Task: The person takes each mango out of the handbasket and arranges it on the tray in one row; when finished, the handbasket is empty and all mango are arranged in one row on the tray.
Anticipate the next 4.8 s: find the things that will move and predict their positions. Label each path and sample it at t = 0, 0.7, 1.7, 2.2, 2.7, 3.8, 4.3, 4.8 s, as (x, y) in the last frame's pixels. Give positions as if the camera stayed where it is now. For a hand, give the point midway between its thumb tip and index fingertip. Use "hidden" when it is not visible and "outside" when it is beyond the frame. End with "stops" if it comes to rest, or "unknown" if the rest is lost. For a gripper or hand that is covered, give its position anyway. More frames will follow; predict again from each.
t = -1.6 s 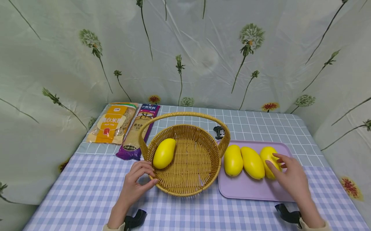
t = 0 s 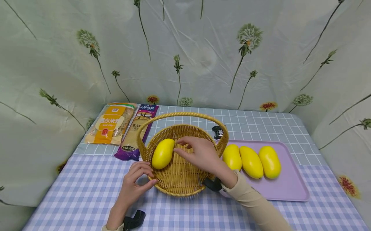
yellow mango: (163, 153) (163, 153) (163, 154) (163, 154) (164, 154) (167, 154) (172, 152) (178, 145)
right hand: (173, 147) (163, 152) (161, 148) (161, 146) (160, 147) (161, 148) (165, 147) (173, 140)

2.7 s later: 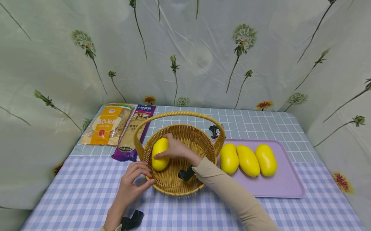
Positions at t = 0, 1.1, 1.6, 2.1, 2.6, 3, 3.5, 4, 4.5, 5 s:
yellow mango: (161, 154) (164, 154) (169, 152) (175, 144) (182, 145) (189, 151) (210, 157) (236, 157) (264, 150) (281, 150)
right hand: (157, 147) (158, 148) (163, 147) (170, 140) (177, 144) (187, 152) (209, 159) (238, 159) (266, 152) (285, 152)

